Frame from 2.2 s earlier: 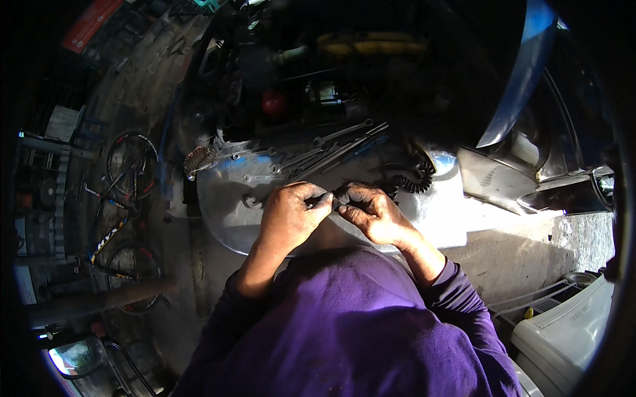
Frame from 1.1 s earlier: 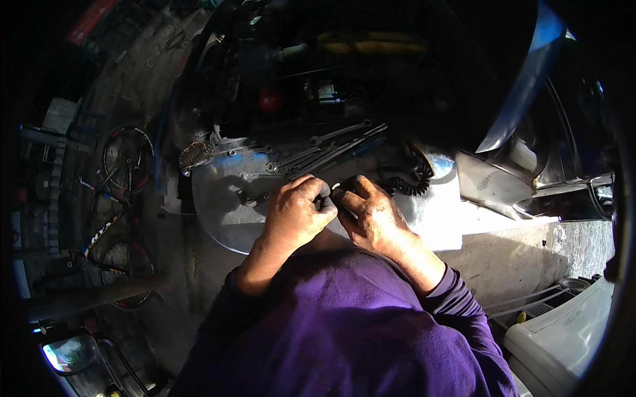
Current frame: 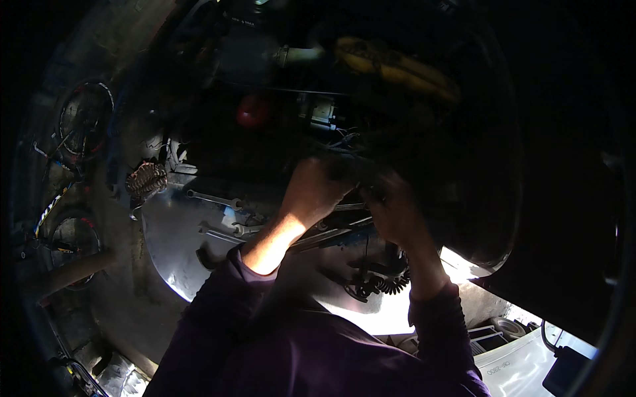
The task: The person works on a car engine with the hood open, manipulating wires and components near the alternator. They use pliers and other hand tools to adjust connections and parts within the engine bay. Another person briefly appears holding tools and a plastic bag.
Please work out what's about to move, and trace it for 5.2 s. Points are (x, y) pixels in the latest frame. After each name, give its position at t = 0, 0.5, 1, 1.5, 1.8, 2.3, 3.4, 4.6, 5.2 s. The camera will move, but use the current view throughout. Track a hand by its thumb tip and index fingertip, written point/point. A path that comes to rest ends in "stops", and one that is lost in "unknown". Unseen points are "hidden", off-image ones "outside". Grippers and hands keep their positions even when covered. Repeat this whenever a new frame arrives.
small dark wire connector: (368, 186) (374, 130) (353, 150) (349, 149) (346, 149) (348, 147) (350, 142) stops
left hand: (353, 181)/(353, 167) (357, 122)/(355, 127) (345, 138)/(343, 137) (345, 142)/(343, 142) (339, 148)/(338, 147) (346, 144)/(344, 142) (352, 147)/(350, 142) (349, 144)/(349, 140) (353, 145)/(349, 130)
right hand: (365, 191)/(360, 174) (375, 131)/(370, 133) (356, 149)/(358, 153) (351, 148)/(355, 154) (352, 146)/(354, 151) (355, 146)/(354, 151) (355, 143)/(353, 140) (356, 137)/(353, 143) (353, 146)/(355, 147)

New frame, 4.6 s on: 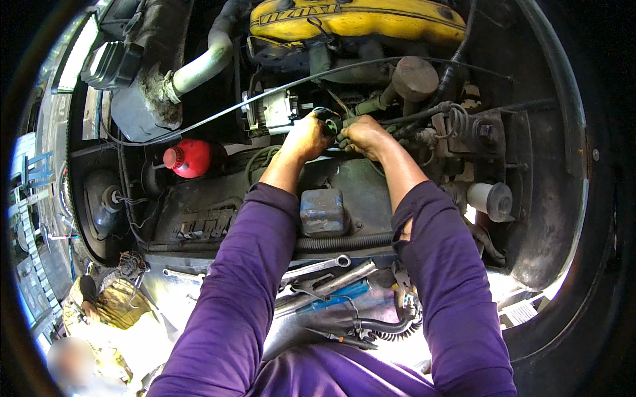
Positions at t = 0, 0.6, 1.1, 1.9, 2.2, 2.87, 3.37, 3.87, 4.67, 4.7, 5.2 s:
small dark wire connector: (335, 132) (333, 132) (334, 132) (353, 128) (355, 124) (346, 124) (338, 125) (337, 130) hidden hidden hidden
left hand: (330, 136)/(330, 128) (333, 137)/(325, 117) (337, 141)/(334, 126) (345, 144)/(342, 140) (344, 124)/(335, 119) (339, 124)/(330, 119) (340, 137)/(334, 130) (341, 147)/(334, 138) (358, 126)/(353, 124) (355, 121)/(349, 119) (368, 121)/(360, 117)
right hand: (336, 124)/(334, 133) (337, 135)/(342, 134) (340, 133)/(344, 132) (353, 124)/(354, 126) (360, 125)/(357, 124) (347, 127)/(350, 123) (344, 129)/(345, 129) (340, 130)/(342, 128) (371, 115)/(374, 114) (372, 115)/(374, 114) (369, 111)/(369, 107)

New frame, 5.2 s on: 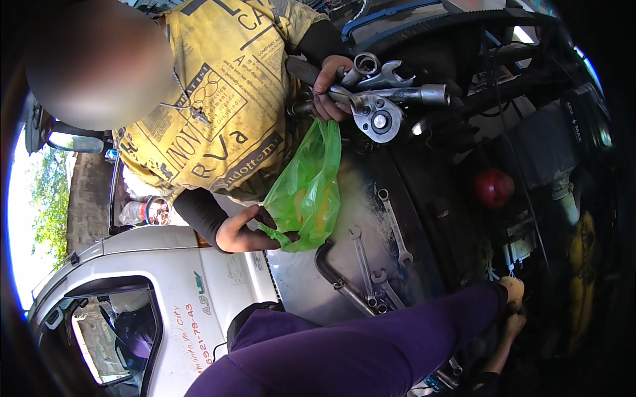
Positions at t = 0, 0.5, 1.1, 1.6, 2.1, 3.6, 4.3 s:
left hand: (510, 308)/(510, 297) (513, 279)/(512, 276) (500, 286)/(497, 280) (511, 280)/(508, 271) (511, 280)/(508, 267) (508, 285)/(509, 278) (354, 373)/(363, 375)
right hand: (514, 302)/(516, 299) (507, 295)/(510, 293) (508, 291)/(508, 289) (506, 293)/(507, 291) (504, 291)/(506, 289) (508, 294)/(509, 289) (492, 374)/(503, 366)

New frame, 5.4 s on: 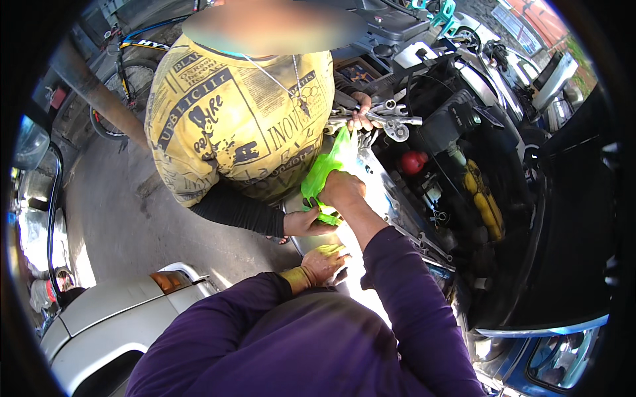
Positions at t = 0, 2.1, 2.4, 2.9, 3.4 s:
white ice candy in plastic wrap: hidden (434, 259) (431, 271) (491, 327) hidden
left hand: (344, 274)/(349, 258) (408, 254)/(436, 249) (426, 278)/(439, 268) (477, 337)/(484, 330) outside
right hand: (324, 198)/(336, 189) (434, 273)/(428, 288) (444, 273)/(430, 280) (434, 315)/(430, 314) (432, 317)/(426, 317)

